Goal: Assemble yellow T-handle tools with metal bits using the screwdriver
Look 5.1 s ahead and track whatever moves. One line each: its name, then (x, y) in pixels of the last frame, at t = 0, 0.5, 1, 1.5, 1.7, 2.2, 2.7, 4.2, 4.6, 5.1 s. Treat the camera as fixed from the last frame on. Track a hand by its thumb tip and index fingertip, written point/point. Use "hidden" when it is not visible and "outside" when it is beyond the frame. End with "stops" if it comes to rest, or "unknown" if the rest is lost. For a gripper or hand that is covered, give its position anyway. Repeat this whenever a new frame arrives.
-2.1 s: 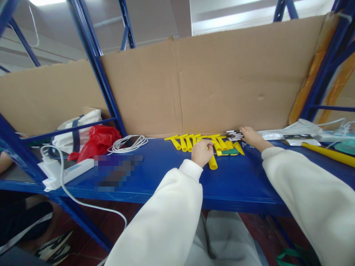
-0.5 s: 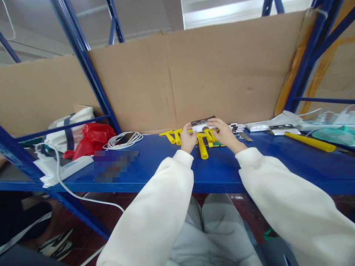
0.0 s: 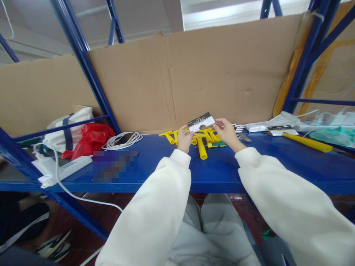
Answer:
black and white card sleeve: (201, 122) (206, 120) (205, 120) (204, 120) (206, 121) (209, 128) (198, 136) (198, 127) (199, 131) (199, 130)
yellow T-handle scraper: (202, 149) (202, 149) (202, 149) (201, 147) (196, 140) (183, 134) (189, 134) (210, 146) (214, 149) (217, 146)
left hand: (193, 131)/(187, 124) (189, 134)/(185, 127) (202, 143)/(198, 140) (200, 137)/(198, 135) (190, 131)/(191, 131) (173, 130)/(174, 130) (181, 129)/(183, 128) (194, 130)/(190, 126) (195, 134)/(192, 128) (198, 135)/(195, 129)
right hand: (212, 125)/(212, 122) (211, 123)/(214, 126) (211, 124)/(212, 126) (210, 124)/(213, 126) (213, 120)/(217, 126) (216, 122)/(222, 126) (207, 132)/(208, 134) (206, 130)/(209, 130) (206, 132)/(209, 129) (204, 132)/(213, 130)

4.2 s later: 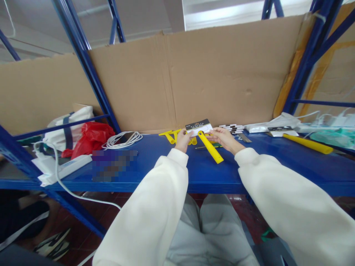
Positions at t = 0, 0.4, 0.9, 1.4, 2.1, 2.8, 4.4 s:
black and white card sleeve: (199, 127) (200, 132) (200, 130) (198, 132) (197, 132) (219, 117) (278, 129)
yellow T-handle scraper: (210, 146) (214, 149) (217, 147) (215, 149) (216, 149) (226, 141) (296, 140)
right hand: (206, 131)/(210, 131) (206, 132)/(210, 129) (204, 133)/(213, 131) (201, 141)/(204, 136) (203, 143)/(196, 139) (218, 130)/(213, 124) (289, 139)/(292, 139)

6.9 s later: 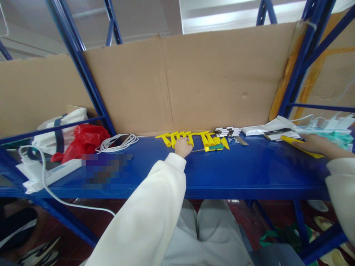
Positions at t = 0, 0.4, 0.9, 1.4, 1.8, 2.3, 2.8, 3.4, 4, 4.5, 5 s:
yellow T-handle scraper: (166, 140) (166, 140) (165, 139) (169, 134) (171, 124) (186, 117) (205, 129) (205, 136) (197, 138) (195, 141) (197, 144)
left hand: (188, 145)/(190, 141) (179, 144)/(174, 139) (176, 142)/(174, 140) (165, 138)/(169, 135) (167, 131)/(168, 129) (174, 129)/(175, 122) (187, 133)/(191, 132) (199, 144)/(203, 135) (193, 144)/(197, 135) (196, 143)/(196, 141) (200, 147)/(200, 144)

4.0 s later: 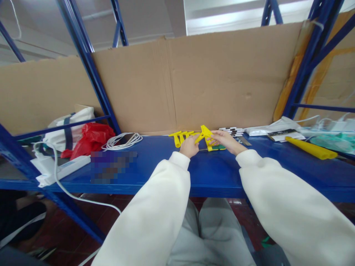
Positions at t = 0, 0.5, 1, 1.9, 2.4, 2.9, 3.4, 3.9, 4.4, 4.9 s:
yellow T-handle scraper: (200, 137) (199, 140) (201, 144) stops
flat metal blade: (246, 141) (246, 141) (244, 140) (245, 139) (245, 137) (255, 126) (207, 137) (209, 142) stops
left hand: (196, 143)/(200, 134) (200, 142)/(199, 140) (203, 146)/(203, 143) (204, 147)/(204, 144) (204, 147)/(204, 144) (205, 147)/(204, 146) (204, 147)/(204, 144) (204, 145)/(203, 143) (204, 146)/(204, 142) (203, 145)/(208, 140)
right hand: (209, 135)/(205, 134) (207, 143)/(202, 143) (241, 137)/(245, 136) (242, 141)/(248, 141) (243, 139)/(245, 139) (258, 130)/(255, 130) (214, 135)/(213, 138) (208, 144)/(217, 147) stops

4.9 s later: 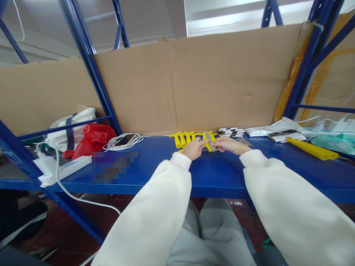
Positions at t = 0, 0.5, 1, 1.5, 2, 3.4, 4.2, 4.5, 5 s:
small yellow clamp plate: (228, 144) (228, 144) (229, 146) (229, 144) (229, 142) (222, 135) (216, 137) (213, 141) (210, 143)
right hand: (209, 145)/(216, 148) (219, 136)/(222, 141) (224, 143)/(225, 146) unknown

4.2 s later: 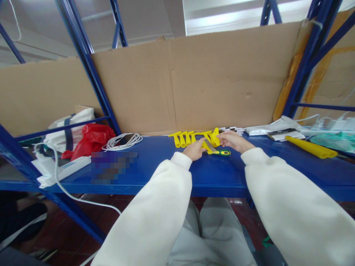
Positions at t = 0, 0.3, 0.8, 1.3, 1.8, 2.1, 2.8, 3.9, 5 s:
flat metal blade: (210, 146) (210, 146) hidden hidden hidden (214, 140) (214, 146) (213, 147) (219, 152)
small yellow clamp plate: (215, 137) (212, 140) (210, 142) (210, 144) (210, 144) (210, 142) (211, 146) (211, 149) (215, 151)
left hand: (203, 148)/(206, 139) (204, 149)/(207, 139) (205, 148)/(207, 137) (205, 148)/(207, 140) (205, 147)/(208, 144) (204, 146)/(207, 144) (206, 148)/(209, 143) (206, 150)/(209, 147) (209, 152)/(213, 149)
right hand: (213, 137)/(218, 137) (210, 140)/(218, 141) (209, 140)/(217, 142) (209, 140)/(214, 144) (206, 139)/(214, 140) (207, 139)/(217, 141) (223, 132)/(226, 135) (233, 141)/(231, 142) (211, 142)/(213, 143)

